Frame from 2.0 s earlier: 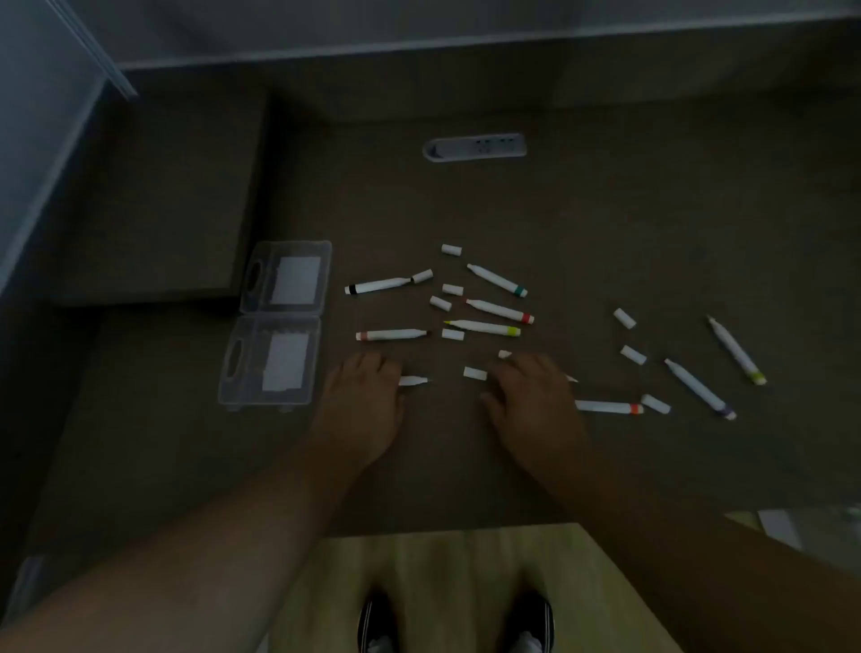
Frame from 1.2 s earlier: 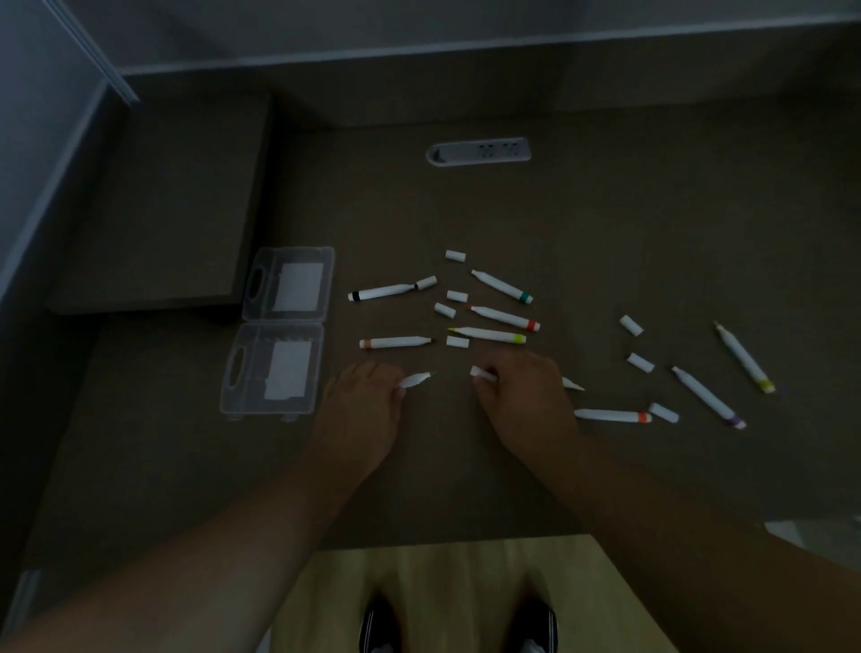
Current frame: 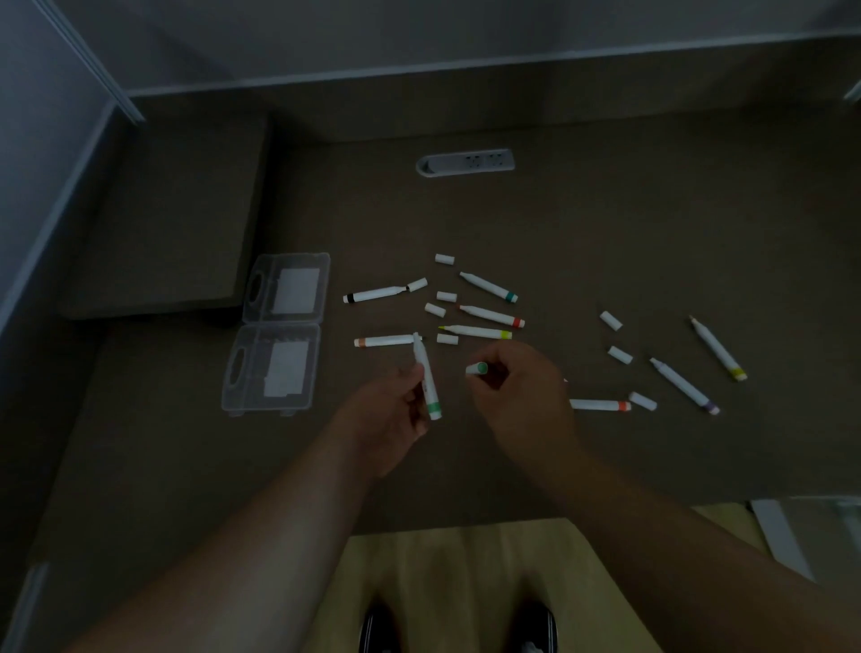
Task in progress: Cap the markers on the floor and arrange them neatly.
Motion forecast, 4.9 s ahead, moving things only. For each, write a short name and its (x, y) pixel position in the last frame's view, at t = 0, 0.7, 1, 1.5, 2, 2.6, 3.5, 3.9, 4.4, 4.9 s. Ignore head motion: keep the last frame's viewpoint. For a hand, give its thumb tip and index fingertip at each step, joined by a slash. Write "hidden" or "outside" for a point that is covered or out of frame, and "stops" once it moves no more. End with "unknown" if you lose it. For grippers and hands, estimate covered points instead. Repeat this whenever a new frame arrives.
white marker with light green band: (426, 377) (440, 398) (444, 405) (443, 407) (440, 420) (398, 446) (352, 387) (347, 403) stops
white cap with light green end: (476, 369) (483, 355) (481, 351) (468, 365) (462, 371) (417, 375) (384, 384) stops
left hand: (426, 370)/(436, 376) (440, 389)/(450, 390) (446, 398)/(453, 395) (448, 402)/(456, 397) (449, 403)/(454, 402) (413, 412)/(421, 414) (383, 388)/(371, 383) (381, 338)/(386, 338) (385, 330)/(387, 331) (402, 346)/(401, 350)
right hand: (470, 373)/(468, 366) (477, 353)/(476, 350) (476, 349)/(473, 346) (461, 363)/(457, 368) (455, 371)/(455, 379) (410, 378)/(421, 396) (463, 375)/(465, 370) (443, 341)/(444, 321) (432, 336)/(432, 333) (436, 336)/(433, 338)

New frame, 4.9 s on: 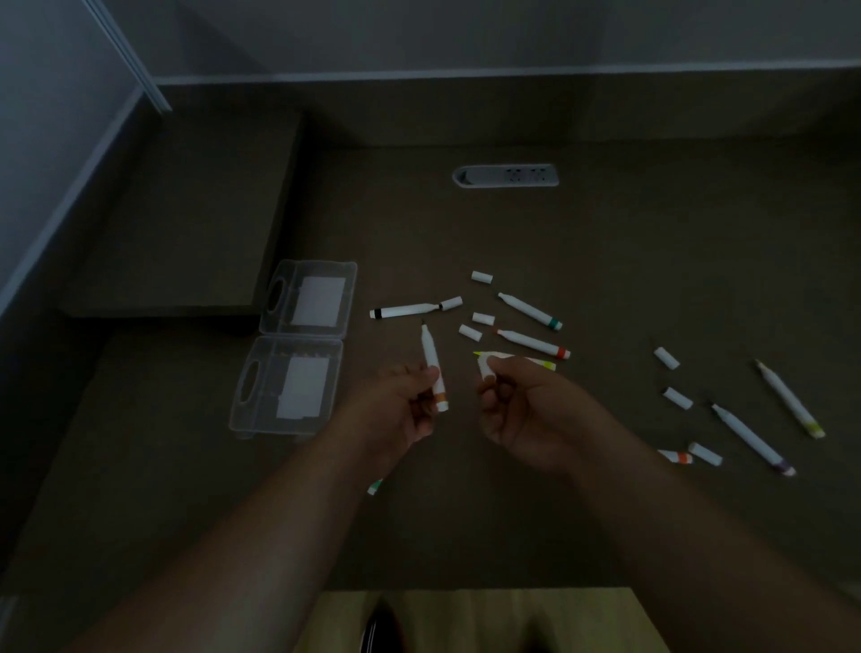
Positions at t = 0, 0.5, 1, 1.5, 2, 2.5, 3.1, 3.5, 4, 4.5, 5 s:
white marker with brown band: (433, 366) (453, 363) (451, 375) (460, 407) (461, 414) (472, 412) (463, 470) (428, 452) stops
white cap with brown end: (486, 366) (488, 393) (503, 390) (500, 360) (497, 365) (506, 371) (475, 429) (441, 421) (433, 413) stops
left hand: (438, 374)/(437, 378) (455, 371)/(461, 371) (450, 385)/(455, 380) (455, 415)/(462, 413) (456, 422)/(463, 416) (466, 419)/(472, 415) (465, 478)/(463, 477) (423, 458)/(417, 437) (424, 454)/(412, 446) (576, 458)/(553, 427) (572, 413)/(576, 394)
right hand: (482, 367)/(478, 369) (481, 389)/(479, 398) (501, 384)/(491, 385) (505, 364)/(508, 358) (500, 368)/(499, 364) (495, 380)/(491, 379) (475, 437)/(468, 415) (579, 385)/(571, 380) (601, 408)/(592, 401) (611, 400)/(605, 387) (657, 401)/(645, 387)

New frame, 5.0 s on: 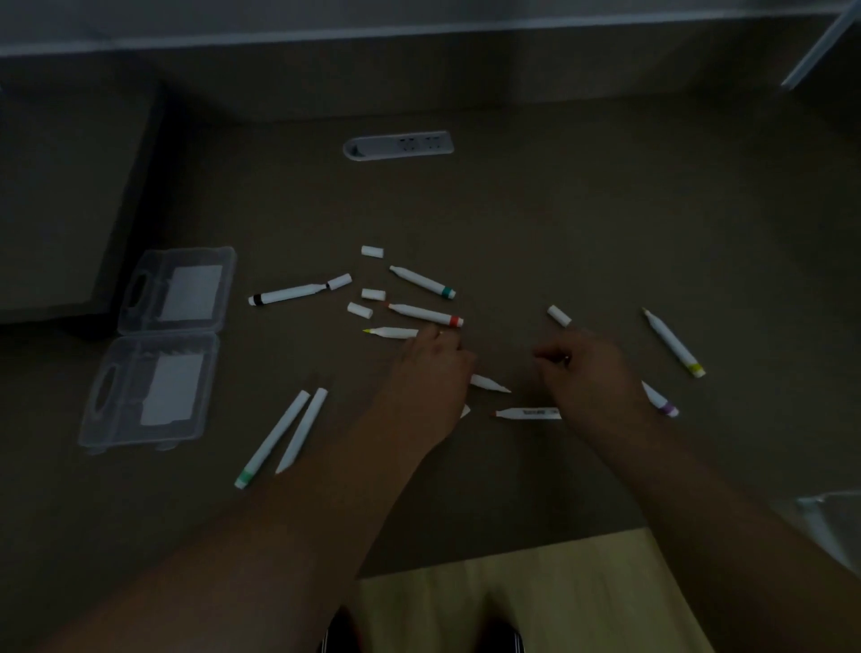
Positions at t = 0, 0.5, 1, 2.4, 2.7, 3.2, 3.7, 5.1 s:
all-white marker: (480, 382) (422, 343) (404, 347) (397, 350) (396, 359) (426, 361) (478, 367) (425, 364)
all-white cap: (595, 405) (595, 405) (595, 405) (595, 405) (595, 405) (596, 404) (597, 403) (509, 408)
white cap with orange end: (465, 411) (465, 411) (465, 411) (437, 412) (437, 443) (446, 440) stops
left hand: (466, 381)/(471, 361) (423, 344)/(443, 341) (403, 344)/(428, 342) (393, 348)/(421, 346) (395, 359)/(419, 354) (425, 361)/(449, 356) (473, 363)/(499, 362) (423, 361)/(451, 359)
right hand: (542, 358)/(532, 345) (528, 364)/(521, 354) (482, 398)/(475, 382) (433, 415)/(422, 408) (429, 445)/(419, 430) (576, 391)/(566, 374) (599, 412)/(590, 387) (508, 417)/(516, 406)

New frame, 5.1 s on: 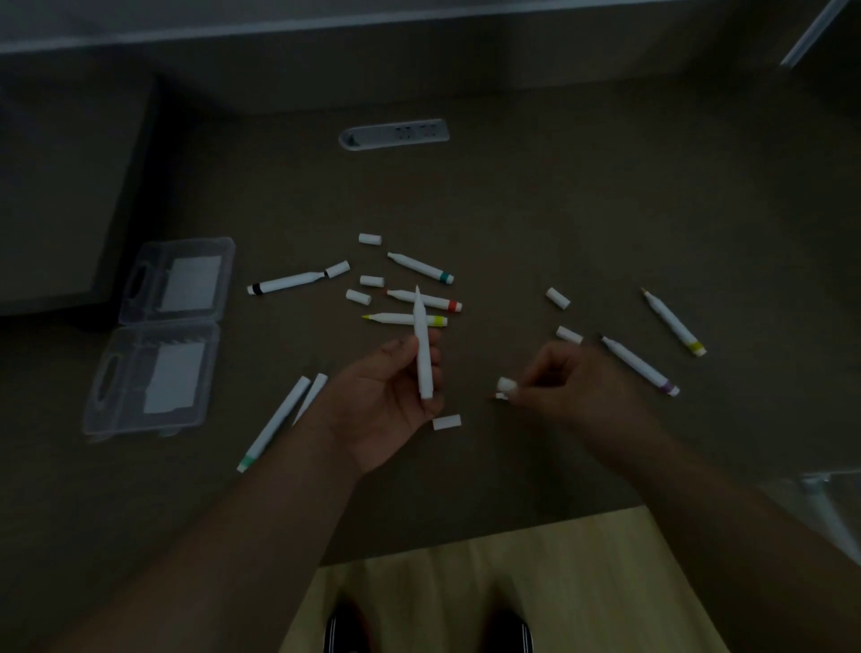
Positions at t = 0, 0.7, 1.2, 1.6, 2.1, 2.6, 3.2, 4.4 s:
all-white marker: (422, 343) (473, 398) (490, 408) (484, 407) (465, 411) (356, 434) (332, 419) (320, 434)
all-white cap: (507, 386) (532, 338) (525, 331) (502, 356) (478, 355) (370, 396) (340, 390) (335, 390)
left hand: (421, 341)/(448, 338) (468, 402)/(481, 392) (487, 412)/(495, 406) (486, 400)/(490, 398) (467, 408)/(469, 401) (361, 438)/(359, 437) (331, 433)/(322, 427) (467, 426)/(452, 386)
right hand: (507, 396)/(515, 385) (528, 337)/(525, 310) (528, 317)/(530, 308) (500, 336)/(504, 330) (476, 352)/(478, 344) (441, 367)/(445, 350) (432, 383)/(432, 376) (543, 396)/(544, 381)

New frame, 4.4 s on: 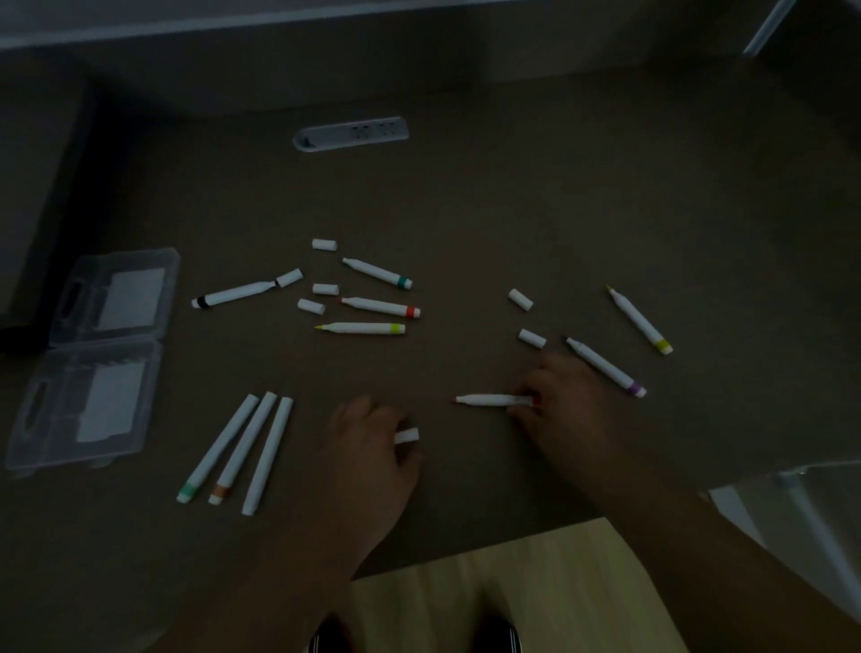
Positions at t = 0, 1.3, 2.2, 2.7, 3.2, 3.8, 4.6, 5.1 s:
white marker with orange band: (496, 400) (315, 379) (337, 385) (343, 380) (380, 435) (382, 443) (346, 447) (300, 451)
white cap with orange end: (406, 436) (394, 422) (391, 392) (394, 396) (412, 343) (392, 380) (378, 397) (322, 409)
left hand: (424, 440)/(410, 397) (328, 352)/(336, 354) (343, 364)/(365, 365) (348, 359)/(374, 359) (400, 417)/(397, 409) (400, 421)/(400, 413) (350, 472)/(343, 461) (312, 465)/(301, 438)
right hand: (505, 404)/(507, 388) (384, 421)/(377, 411) (383, 393)/(370, 371) (382, 406)/(373, 387) (404, 339)/(404, 320) (383, 383)/(382, 362) (369, 394)/(367, 373) (422, 386)/(423, 367)

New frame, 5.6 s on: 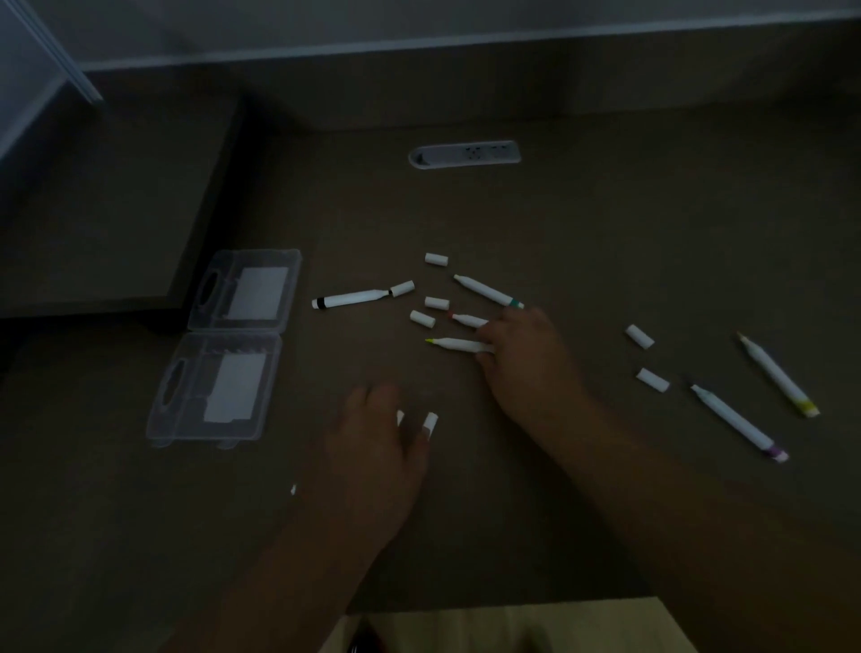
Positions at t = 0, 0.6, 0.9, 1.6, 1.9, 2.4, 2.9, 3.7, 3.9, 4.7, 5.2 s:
white marker with neon yellow band: (467, 346) (403, 340) (375, 339) (365, 345) (374, 354) (393, 361) (419, 354) (420, 375) (443, 433) (423, 459) (412, 473)
white cap with neon yellow end: (422, 319) (422, 319) (420, 318) (410, 300) (437, 300) (432, 316) (440, 299) (432, 321) (458, 377) (438, 428) (438, 429)
white marker with red band: (472, 320) (472, 320) (472, 320) (472, 320) (472, 320) (472, 320) (472, 320) (472, 320) (472, 320) (474, 330) (389, 340)
left hand: (427, 421)/(399, 381) (403, 332)/(411, 335) (373, 324)/(373, 324) (366, 330)/(367, 324) (376, 341)/(380, 335) (405, 354)/(410, 342) (426, 358)/(433, 350) (439, 364)/(444, 353) (468, 420)/(465, 399) (454, 421)/(433, 390) (386, 331)/(393, 328)
right hand: (475, 346)/(475, 330) (406, 343)/(399, 336) (429, 314)/(421, 309) (407, 297)/(393, 275) (433, 293)/(419, 290) (425, 323)/(419, 304) (430, 304)/(434, 284) (431, 329)/(428, 309) (461, 356)/(458, 349) (485, 344)/(480, 333) (431, 328)/(421, 327)

